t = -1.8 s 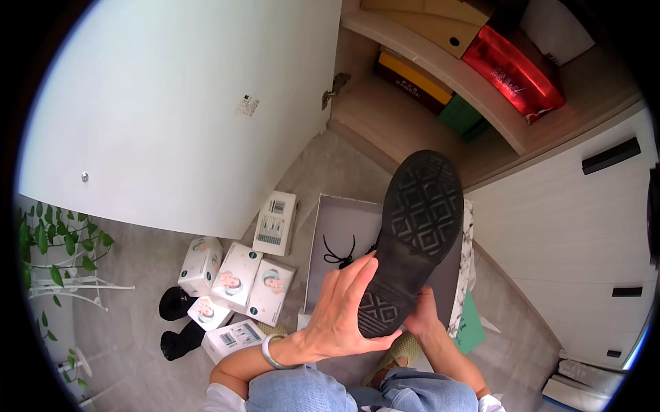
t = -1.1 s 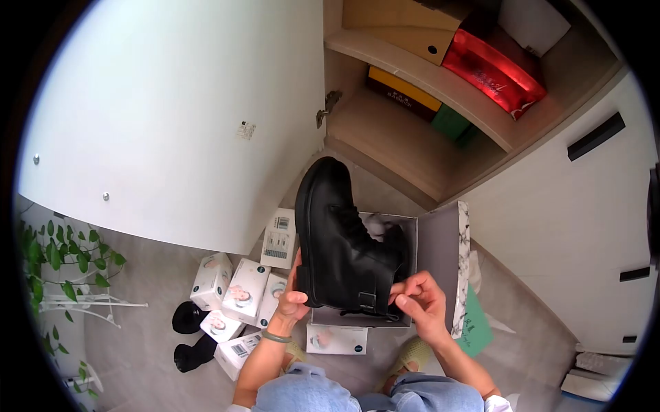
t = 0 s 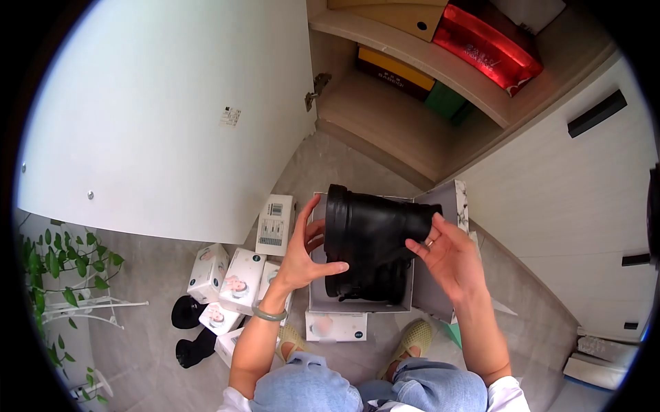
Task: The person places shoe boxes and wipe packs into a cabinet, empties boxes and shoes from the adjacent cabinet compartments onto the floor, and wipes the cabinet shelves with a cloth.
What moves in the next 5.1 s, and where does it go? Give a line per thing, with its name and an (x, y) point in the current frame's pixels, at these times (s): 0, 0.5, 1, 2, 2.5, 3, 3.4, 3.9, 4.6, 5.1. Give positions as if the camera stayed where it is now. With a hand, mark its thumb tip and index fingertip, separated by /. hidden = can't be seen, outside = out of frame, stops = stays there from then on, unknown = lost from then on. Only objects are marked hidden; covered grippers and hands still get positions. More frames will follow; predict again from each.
black leather boot: (371, 235) (359, 248) (343, 236) (341, 235) (340, 235) (336, 208) stops
red shoe box: (488, 46) (488, 46) (488, 46) (490, 37) (485, 52) (481, 65) (481, 81) (431, 149) (325, 263) (322, 274)
white bag with yellow handles: (528, 12) (528, 12) (528, 12) (528, 12) (528, 12) (545, 8) (547, 16) (550, 71) (385, 254) (425, 231)
left hand: (349, 268)/(316, 198) (348, 254)/(315, 223) (344, 275)/(343, 253) (354, 276)/(357, 266) (354, 278)/(357, 268) (374, 101)/(360, 81) (446, 51)/(427, 63) (340, 196)/(347, 159) (269, 272)/(269, 245) (281, 293)/(268, 281)
right hand: (444, 220)/(431, 218) (423, 246)/(418, 236) (417, 240)/(413, 233) (476, 27)/(480, 5) (495, 53)/(496, 35) (491, 113)/(487, 65) (562, 152)/(550, 133) (549, 167)/(515, 147) (387, 275)/(404, 256) (500, 255)/(498, 246)

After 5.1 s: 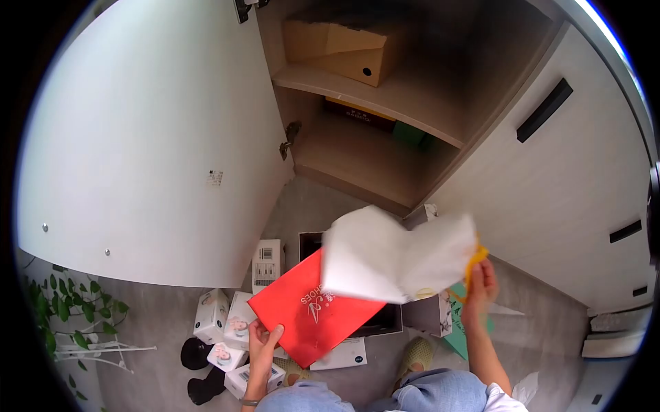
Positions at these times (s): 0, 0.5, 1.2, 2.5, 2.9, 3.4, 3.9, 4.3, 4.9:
red shoe box: (315, 307) (323, 296) (322, 287) (323, 299) (326, 301) (326, 301) (284, 315) (285, 313) (286, 306)
white bag with yellow handles: (402, 255) (500, 296) (490, 296) stops
brown cardboard shoe box: (340, 46) (340, 46) (340, 46) (340, 46) (340, 46) (340, 46) (340, 46) (342, 39) (375, 94)
left hand: (278, 327)/(266, 318) (273, 328)/(276, 320) (225, 291)/(237, 284) (273, 331)/(270, 323) (279, 338)/(266, 324) (272, 328)/(260, 310) (226, 339)/(228, 327) (233, 343)/(224, 330) (245, 242)/(262, 219)
right hand: (476, 265)/(473, 257) (516, 317)/(529, 310) (420, 283)/(423, 268) (409, 282)/(413, 267) (403, 292)/(399, 283) (390, 310)/(389, 306) (358, 192)/(365, 151) (369, 53)/(367, 30) (478, 127)/(471, 108)

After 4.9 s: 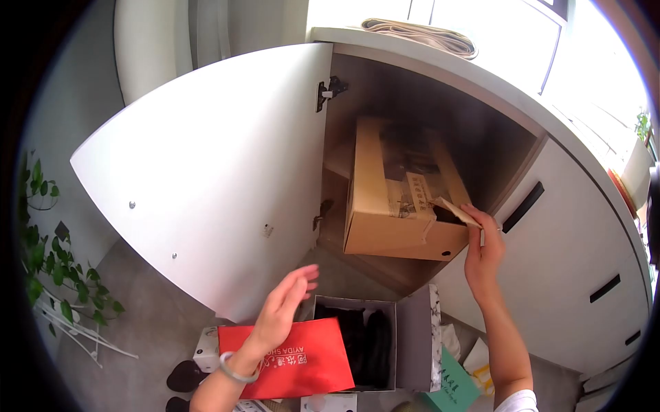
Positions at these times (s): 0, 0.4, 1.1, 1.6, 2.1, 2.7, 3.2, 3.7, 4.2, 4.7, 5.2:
brown cardboard shoe box: (404, 194) (410, 194) (407, 187) (401, 170) (392, 210) (357, 225) (368, 225) (374, 242) (378, 247) (384, 248) (371, 258)
left hand: (302, 283)/(311, 270) (389, 259)/(355, 215) (367, 229)/(397, 185) (462, 212)/(472, 197) (489, 307)/(511, 282) (467, 316)/(485, 290) (388, 332)/(368, 282) (313, 271)/(330, 260) (312, 277)/(331, 271) (329, 299)/(331, 269) (316, 318)/(333, 302)
right hand: (472, 224)/(468, 211) (475, 218)/(474, 211) (450, 236)/(473, 210) (460, 230)/(443, 223) (486, 286)/(539, 274) (484, 289)/(529, 272) (456, 290)/(450, 276) (424, 318)/(433, 283) (467, 296)/(426, 286) (442, 294)/(423, 290) (434, 312)/(431, 278)

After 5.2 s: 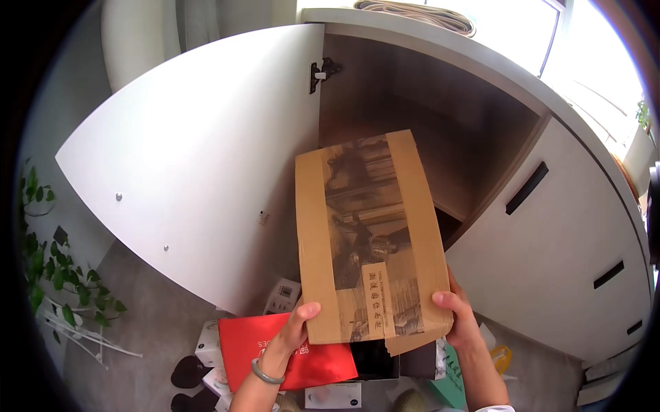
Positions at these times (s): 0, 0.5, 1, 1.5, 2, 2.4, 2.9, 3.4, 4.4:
brown cardboard shoe box: (369, 242) (520, 253) (567, 385) outside outside stops
white wiping cloth: hidden hidden (458, 323) (458, 323) (458, 323) (474, 321) (462, 181) (408, 142) (444, 133)
left hand: (315, 307)/(332, 289) (413, 409)/(427, 312) (420, 351)/(425, 339) (412, 340)/(415, 337) (389, 327)/(390, 324) (278, 328)/(277, 327) (159, 264)/(121, 261) (160, 246)/(148, 227) (146, 259)/(136, 244)
right hand: (438, 298)/(433, 262) (547, 380)/(542, 345) outside outside (466, 335)/(474, 330) (478, 337)/(485, 330) (499, 202)/(509, 191) (400, 131)/(414, 123) (443, 125)/(457, 119)

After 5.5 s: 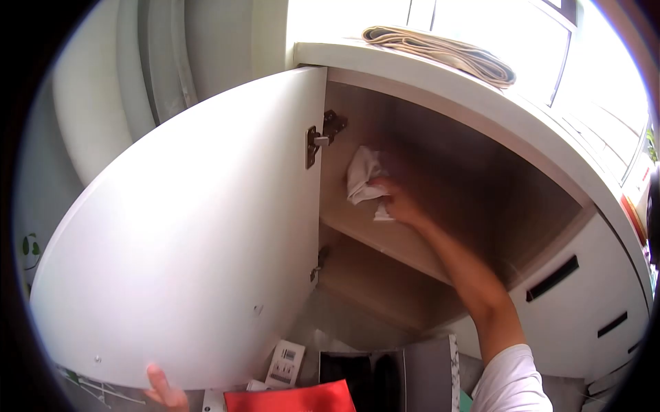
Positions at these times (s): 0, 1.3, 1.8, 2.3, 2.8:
red shoe box: (291, 400) (287, 410) (292, 409) outside outside
white wiping cloth: (366, 180) (458, 386) hidden hidden hidden
left hand: (148, 367)/(132, 342) (229, 399)/(211, 388) (234, 411)/(234, 403) outside outside
right hand: (386, 200)/(368, 184) (483, 390)/(489, 379) (331, 403)/(335, 390) (353, 411)/(348, 398) outside/(313, 408)

